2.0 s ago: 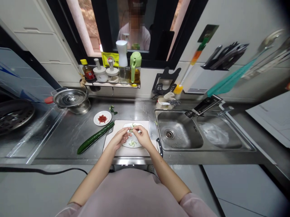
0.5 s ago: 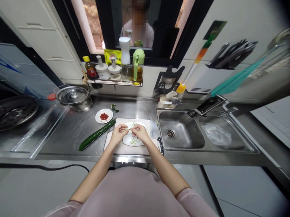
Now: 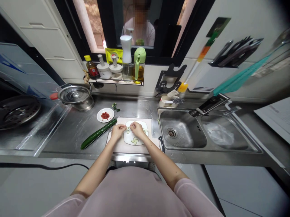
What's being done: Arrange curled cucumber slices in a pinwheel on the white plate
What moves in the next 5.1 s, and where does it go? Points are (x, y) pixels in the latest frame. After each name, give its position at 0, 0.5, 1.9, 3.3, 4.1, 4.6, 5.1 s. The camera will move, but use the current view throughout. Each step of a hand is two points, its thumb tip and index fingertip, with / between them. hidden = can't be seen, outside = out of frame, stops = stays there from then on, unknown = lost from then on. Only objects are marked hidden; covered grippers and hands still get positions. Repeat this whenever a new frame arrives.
left hand: (127, 127)/(126, 127) (125, 130)/(125, 129) (128, 129)/(126, 129) (121, 125)/(121, 126) (106, 121)/(105, 120) (107, 118)/(107, 119) (108, 116)/(107, 118)
right hand: (131, 126)/(131, 127) (130, 128)/(130, 129) (132, 129)/(132, 128) (154, 131)/(153, 131) (158, 136)/(159, 136) (152, 132)/(152, 133) (150, 133)/(150, 134)

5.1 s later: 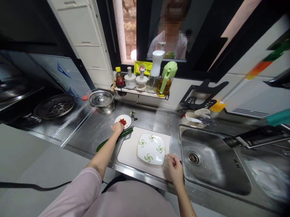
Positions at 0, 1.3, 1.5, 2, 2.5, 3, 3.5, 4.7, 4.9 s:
small red chili piece: hidden (147, 132) (148, 134) (151, 137) stops
left hand: (125, 125)/(124, 126) (148, 133)/(147, 132) (148, 135)/(147, 134) (150, 137)/(150, 136) (151, 137)/(150, 136) (151, 137)/(150, 136) (151, 136)/(151, 135) (121, 125)/(123, 124) (122, 125)/(125, 125)
right hand: (168, 157)/(168, 156) (160, 137)/(158, 138) (156, 139)/(155, 139) (154, 138)/(153, 139) (154, 138)/(153, 138) (154, 138)/(154, 138) (157, 138)/(156, 138) (161, 150)/(160, 152) (160, 152)/(159, 154)

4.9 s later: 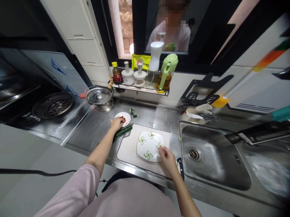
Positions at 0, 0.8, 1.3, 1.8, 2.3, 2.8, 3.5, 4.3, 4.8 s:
small red chili piece: hidden hidden (125, 121) (138, 125) (154, 145) (154, 149) (156, 151) (157, 145) (160, 146)
left hand: (122, 123)/(124, 122) (124, 122)/(124, 124) (125, 118)/(124, 119) (140, 126)/(138, 122) (155, 146)/(153, 141) (155, 150)/(154, 145) (157, 151)/(155, 151) (156, 145)/(157, 144) (158, 144)/(159, 145)
right hand: (160, 150)/(159, 151) (159, 152)/(158, 154) (160, 153)/(159, 155) (157, 141)/(156, 141) (156, 146)/(154, 147) (157, 151)/(155, 152) (159, 152)/(157, 153) (163, 148)/(162, 148) (162, 147)/(160, 147)

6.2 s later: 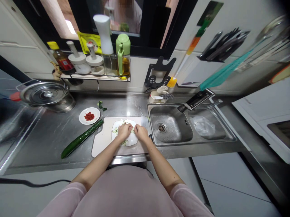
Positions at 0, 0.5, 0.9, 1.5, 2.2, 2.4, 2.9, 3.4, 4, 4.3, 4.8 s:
left hand: (130, 128)/(132, 128) (119, 130)/(120, 129) (105, 133)/(106, 131) (84, 123)/(84, 122) (84, 119)/(85, 119) (86, 119)/(87, 119) (88, 119)/(87, 119) unknown
right hand: (136, 129)/(135, 129) (139, 127)/(138, 127) (142, 131)/(141, 132) (143, 134)/(142, 135) (138, 135)/(139, 136) (138, 134)/(139, 135) (138, 135)/(139, 135) (137, 134)/(138, 135) (137, 135)/(138, 136) stops

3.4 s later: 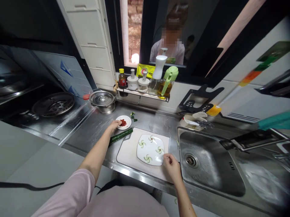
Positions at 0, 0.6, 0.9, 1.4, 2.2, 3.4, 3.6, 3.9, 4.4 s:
small red chili piece: hidden hidden hidden hidden (122, 122) (151, 147) (151, 149) (145, 150) (147, 157)
right hand: (165, 156)/(164, 158) (165, 157)/(164, 159) (164, 157)/(164, 159) (164, 157)/(163, 160) (163, 157)/(162, 159) (152, 149)/(151, 149) (152, 151)/(151, 152) (151, 157)/(150, 159) (149, 157)/(149, 160)

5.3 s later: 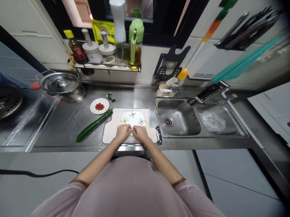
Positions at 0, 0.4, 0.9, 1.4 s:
left hand: (130, 130)/(131, 129) (130, 129)/(131, 130) (125, 127)/(125, 126) (122, 123)/(122, 123)
right hand: (133, 130)/(134, 131) (134, 130)/(134, 131) (144, 129)/(143, 130) (142, 127)/(142, 129)

